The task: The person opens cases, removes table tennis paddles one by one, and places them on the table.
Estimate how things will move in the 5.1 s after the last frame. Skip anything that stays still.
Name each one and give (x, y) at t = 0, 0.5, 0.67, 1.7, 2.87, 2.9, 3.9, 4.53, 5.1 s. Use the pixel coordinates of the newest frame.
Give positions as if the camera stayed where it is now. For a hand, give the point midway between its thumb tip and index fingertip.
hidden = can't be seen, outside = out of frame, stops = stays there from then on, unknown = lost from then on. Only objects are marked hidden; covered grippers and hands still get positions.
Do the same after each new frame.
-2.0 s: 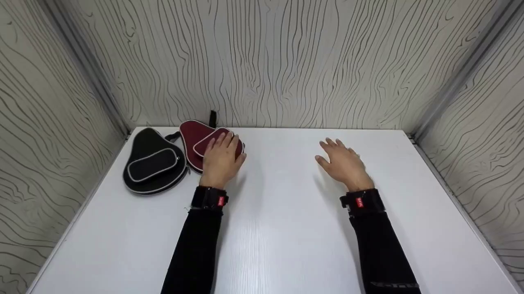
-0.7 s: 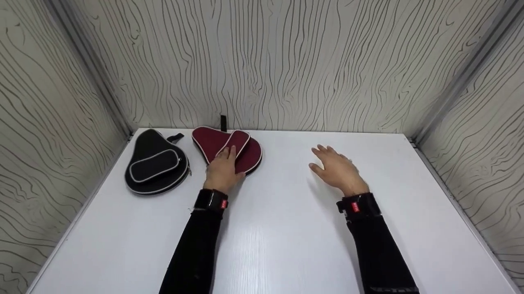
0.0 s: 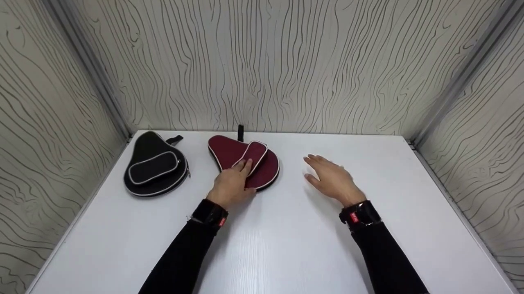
maroon paddle case: (246, 163) (262, 174) (266, 177) (266, 177) (264, 173) (264, 172) (273, 183) (283, 188) (283, 186)
left hand: (259, 181) (271, 196) (274, 200) (274, 200) (276, 191) (276, 190) (290, 193) (282, 199) (278, 198)
right hand: (312, 174) (311, 182) (309, 184) (311, 190) (307, 202) (307, 202) (327, 193) (333, 191) (334, 191)

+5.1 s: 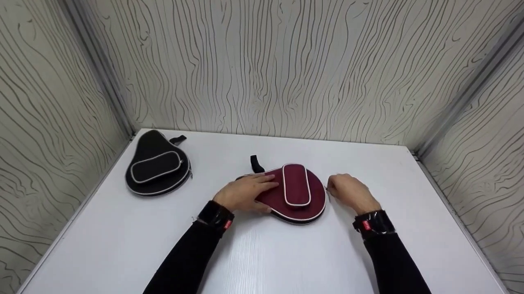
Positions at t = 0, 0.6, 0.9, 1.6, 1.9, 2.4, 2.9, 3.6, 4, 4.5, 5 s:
maroon paddle case: (286, 192) (281, 184) (277, 180) (274, 176) (274, 176) (283, 181) (295, 199) (292, 197) (286, 190) (281, 186) (274, 180)
left hand: (280, 203) (278, 197) (276, 194) (275, 191) (276, 191) (287, 206) (303, 232) (304, 229) (302, 221) (298, 216) (293, 208)
right hand: (337, 198) (333, 199) (328, 200) (316, 206) (315, 206) (330, 198) (339, 197) (336, 197) (329, 198) (321, 200) (313, 203)

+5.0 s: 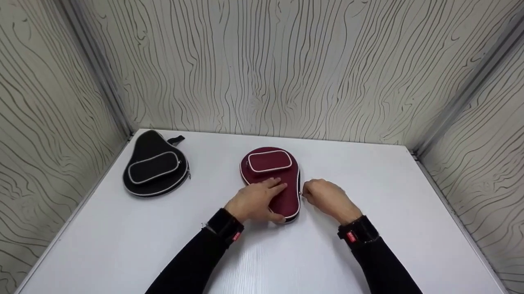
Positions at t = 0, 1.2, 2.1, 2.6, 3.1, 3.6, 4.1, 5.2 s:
maroon paddle case: (273, 180) (259, 175) (259, 186) (259, 186) (255, 180) (254, 180) (254, 179) (280, 200)
left hand: (291, 208) (281, 200) (284, 203) (284, 201) (279, 195) (279, 194) (278, 194) (292, 221)
right hand: (312, 204) (308, 207) (322, 201) (321, 204) (317, 207) (313, 209) (305, 213) (313, 193)

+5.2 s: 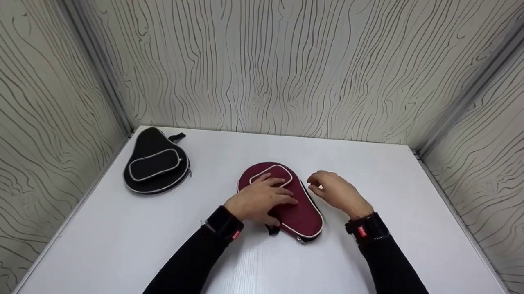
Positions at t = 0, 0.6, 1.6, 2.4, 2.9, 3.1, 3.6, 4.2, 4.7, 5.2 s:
maroon paddle case: (281, 198) (297, 220) (292, 196) (290, 192) (284, 186) (279, 180) (272, 174) (273, 171) (271, 172) (268, 173)
left hand: (293, 220) (306, 243) (285, 213) (308, 227) (301, 212) (295, 203) (282, 190) (273, 177) (265, 181) (264, 189)
right hand: (315, 192) (318, 197) (327, 184) (318, 168) (314, 173) (309, 180) (303, 207) (312, 201) (317, 199) (313, 195)

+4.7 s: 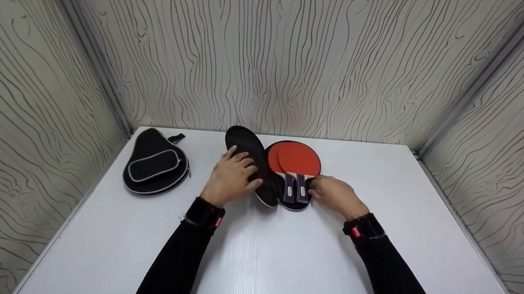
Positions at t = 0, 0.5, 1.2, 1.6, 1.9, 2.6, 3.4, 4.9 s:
red table tennis paddle: (299, 165) (299, 165) (298, 164) (299, 164) (301, 162) (307, 157) (312, 156) (352, 144)
left hand: (264, 182) (263, 189) (266, 193) stops
right hand: (317, 200) (312, 196) (303, 198) (307, 199) (313, 196) (326, 180) (339, 180) (376, 167)

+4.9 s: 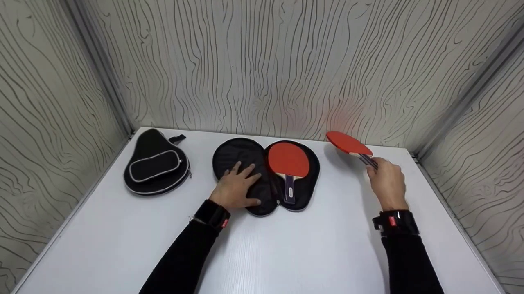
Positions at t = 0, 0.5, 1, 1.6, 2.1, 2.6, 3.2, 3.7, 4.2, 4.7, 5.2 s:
red table tennis paddle: (352, 146) (371, 146) (392, 151) (403, 161) (401, 163) (399, 164) (399, 157) (397, 161) (396, 164) stops
right hand: (376, 170) (392, 171) (413, 177) (425, 184) (420, 187) (416, 186) (421, 183) (418, 191) (416, 200) (417, 202) (420, 191)

